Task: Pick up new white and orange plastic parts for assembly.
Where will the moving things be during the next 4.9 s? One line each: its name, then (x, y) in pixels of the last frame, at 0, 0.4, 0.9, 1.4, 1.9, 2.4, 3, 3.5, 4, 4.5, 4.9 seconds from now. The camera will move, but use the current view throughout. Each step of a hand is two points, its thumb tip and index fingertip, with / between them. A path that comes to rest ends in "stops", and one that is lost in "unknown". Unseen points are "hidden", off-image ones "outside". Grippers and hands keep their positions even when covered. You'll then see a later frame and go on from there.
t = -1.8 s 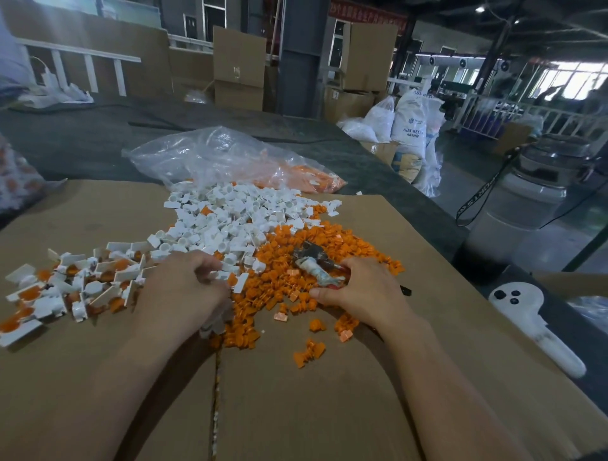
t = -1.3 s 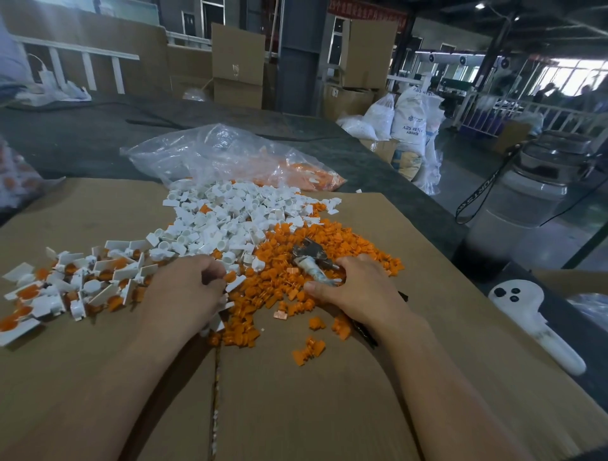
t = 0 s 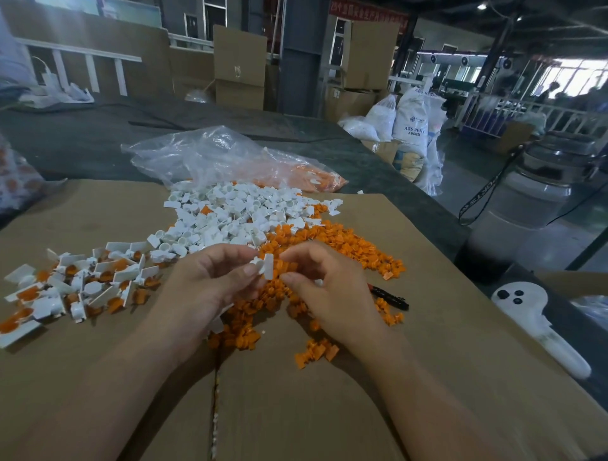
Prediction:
small white plastic part: (266, 266) (265, 265) (264, 279) (261, 276) (263, 271) (255, 268) stops
small orange plastic part: (280, 266) (272, 274) (271, 276) (270, 279) (275, 276) (269, 278) (270, 280) (269, 278) (264, 275) stops
left hand: (256, 272)/(262, 258) (266, 283)/(262, 271) (274, 303)/(273, 270) (276, 289)/(269, 264) (274, 276)/(274, 273) (266, 275)/(268, 279) (268, 286)/(268, 285) (267, 284)/(269, 283) (264, 282)/(261, 283) (263, 279)/(263, 284) (264, 279)/(258, 278)
right hand: (280, 273)/(271, 257) (275, 275)/(269, 268) (276, 278)/(263, 272) (266, 285)/(262, 268) (269, 291)/(262, 259) (263, 291)/(256, 261) (263, 288)/(259, 253) (264, 289)/(259, 265) (267, 286)/(256, 265) (269, 282)/(260, 267) (300, 257)/(299, 251)

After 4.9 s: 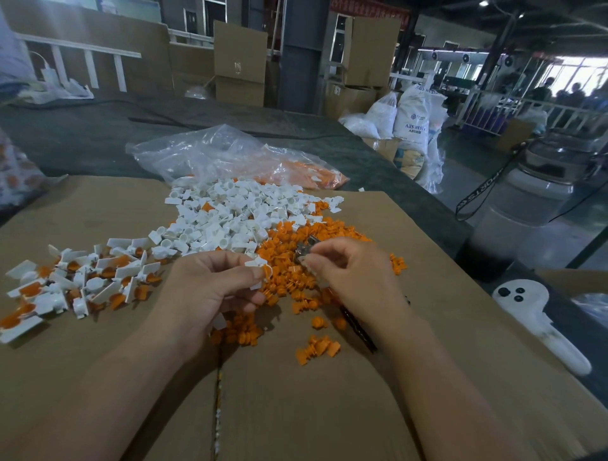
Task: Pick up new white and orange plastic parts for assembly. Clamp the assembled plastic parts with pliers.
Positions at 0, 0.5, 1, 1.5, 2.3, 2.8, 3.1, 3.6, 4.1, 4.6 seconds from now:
pliers with red and black handles: (312, 251) (333, 273) (334, 239) (296, 256) (283, 271) (280, 274) (280, 273) (329, 254) (331, 263) (328, 268)
small white plastic part: (257, 264) (257, 264) (246, 257) (224, 239) (221, 242) (219, 247) (219, 245) (165, 228) hidden hidden
small orange plastic part: (266, 272) (265, 270) (251, 257) (235, 239) (232, 242) (228, 247) (229, 244) (163, 225) hidden hidden
left hand: (266, 275)/(260, 274) (263, 275)/(260, 271) (248, 260)/(246, 260) (234, 241)/(231, 244) (230, 243)/(231, 248) (228, 245)/(227, 255) (229, 245)/(228, 252) (166, 224)/(179, 234) (184, 239)/(182, 233) (228, 269)/(230, 268)
right hand: (303, 254)/(301, 248) (315, 311)/(348, 288) (342, 263)/(336, 230) (304, 279)/(292, 245) (288, 294)/(292, 285) (286, 291)/(289, 288) (285, 290)/(288, 288) (318, 269)/(337, 246) (314, 280)/(341, 268) (309, 280)/(338, 265)

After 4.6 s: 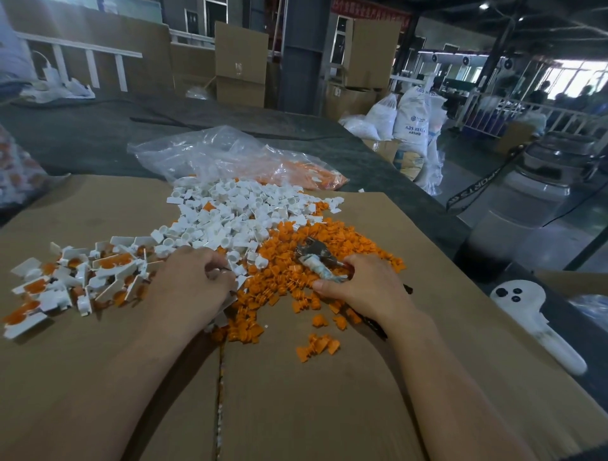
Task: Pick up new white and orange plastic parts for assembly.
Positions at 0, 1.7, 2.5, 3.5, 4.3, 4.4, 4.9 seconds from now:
pliers with red and black handles: (329, 267) (327, 265) (363, 273) stops
small white plastic part: hidden hidden hidden (258, 263) (261, 266) (263, 265) (270, 270)
left hand: (230, 267)/(231, 267) (168, 233)/(163, 228) (224, 248)/(225, 255) (252, 258)/(256, 257) (260, 263)/(262, 262) (262, 265)/(262, 264) (274, 273)/(278, 274)
right hand: (309, 279)/(338, 265) (311, 274)/(338, 251) (307, 261)/(311, 241) (303, 287)/(310, 283) (293, 261)/(287, 249) (285, 266)/(287, 264) (273, 277)/(277, 274)

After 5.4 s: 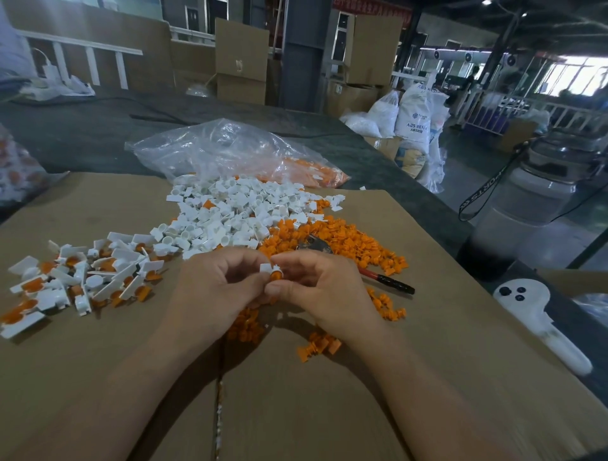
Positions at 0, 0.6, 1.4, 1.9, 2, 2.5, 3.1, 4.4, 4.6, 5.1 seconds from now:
small white plastic part: (268, 269) (267, 269) (260, 268) (259, 264) stops
small orange plastic part: (275, 276) (277, 276) (271, 277) (269, 272) (269, 272) (268, 274) (267, 271) (269, 271) (270, 273) (266, 268)
left hand: (272, 272)/(279, 275) (274, 275)/(273, 278) (267, 279)/(268, 283) (265, 276)/(265, 278) (267, 277)/(264, 278) (266, 274)/(264, 278) (267, 273)/(269, 278) (266, 275)/(265, 275) (267, 277)/(266, 279) (263, 272)/(260, 275)
right hand: (263, 288)/(263, 255) (264, 290)/(265, 259) (272, 285)/(266, 259) (273, 280)/(261, 258) (275, 279)/(263, 262) (268, 280)/(260, 250) (269, 280)/(260, 257) (274, 273)/(267, 266) (274, 275)/(270, 269) (324, 251)/(325, 246)

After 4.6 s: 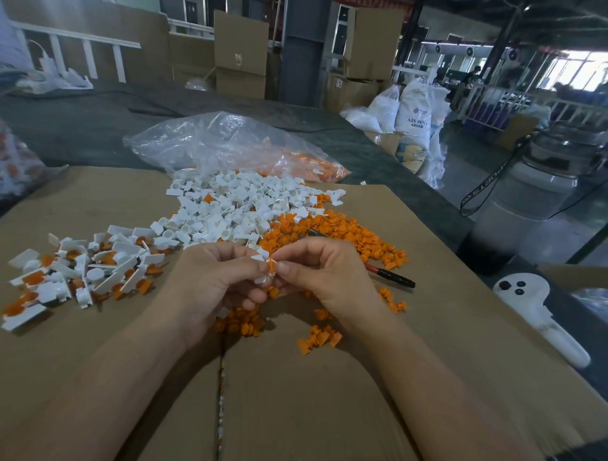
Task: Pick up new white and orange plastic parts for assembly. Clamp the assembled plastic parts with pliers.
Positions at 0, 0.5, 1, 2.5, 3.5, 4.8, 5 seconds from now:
pliers with red and black handles: (370, 267) (370, 267) (332, 263) (285, 264) (329, 247) (327, 257) (328, 256)
small white plastic part: (261, 258) (258, 255) (256, 253) (224, 238) hidden hidden hidden
small orange plastic part: (271, 266) (267, 261) (264, 256) (235, 238) hidden hidden hidden
left hand: (268, 270)/(267, 272) (264, 265)/(261, 268) (263, 261)/(259, 264) (234, 238)/(235, 242) (119, 222)/(136, 220) (234, 264)/(226, 268) (231, 239)/(227, 244)
right hand: (275, 268)/(271, 262) (325, 244)/(326, 239) (328, 292)/(349, 272) (299, 278)/(291, 270) (319, 267)/(345, 239) (312, 274)/(347, 257) (313, 266)/(346, 255)

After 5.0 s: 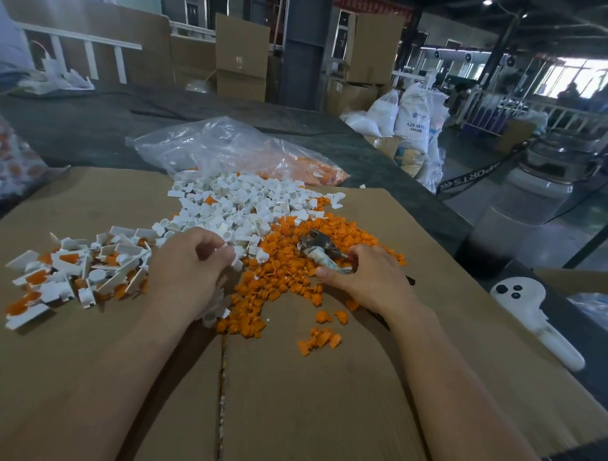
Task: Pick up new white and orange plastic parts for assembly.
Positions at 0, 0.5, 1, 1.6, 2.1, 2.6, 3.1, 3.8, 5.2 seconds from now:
pliers with red and black handles: (329, 259) (367, 263) stops
small white plastic part: hidden (250, 250) (258, 257) (260, 262) (265, 266) (268, 259) (267, 260) (259, 257) (260, 256)
small orange plastic part: hidden hidden (286, 242) (272, 257) (275, 263) (280, 260) (278, 266) (270, 267) (270, 266)
left hand: (232, 240)/(229, 246) (246, 249)/(253, 244) (253, 256)/(263, 247) (259, 262)/(273, 258) (265, 267)/(279, 264) (271, 274)/(272, 264) (277, 268)/(275, 265) (270, 272)/(270, 272) (266, 268)/(265, 272)
right hand: (314, 268)/(345, 258) (267, 268)/(258, 246) (283, 248)/(281, 223) (271, 262)/(266, 243) (269, 269)/(271, 252) (272, 269)/(266, 250) (266, 276)/(263, 255) (267, 273)/(265, 250) (268, 277)/(266, 248)

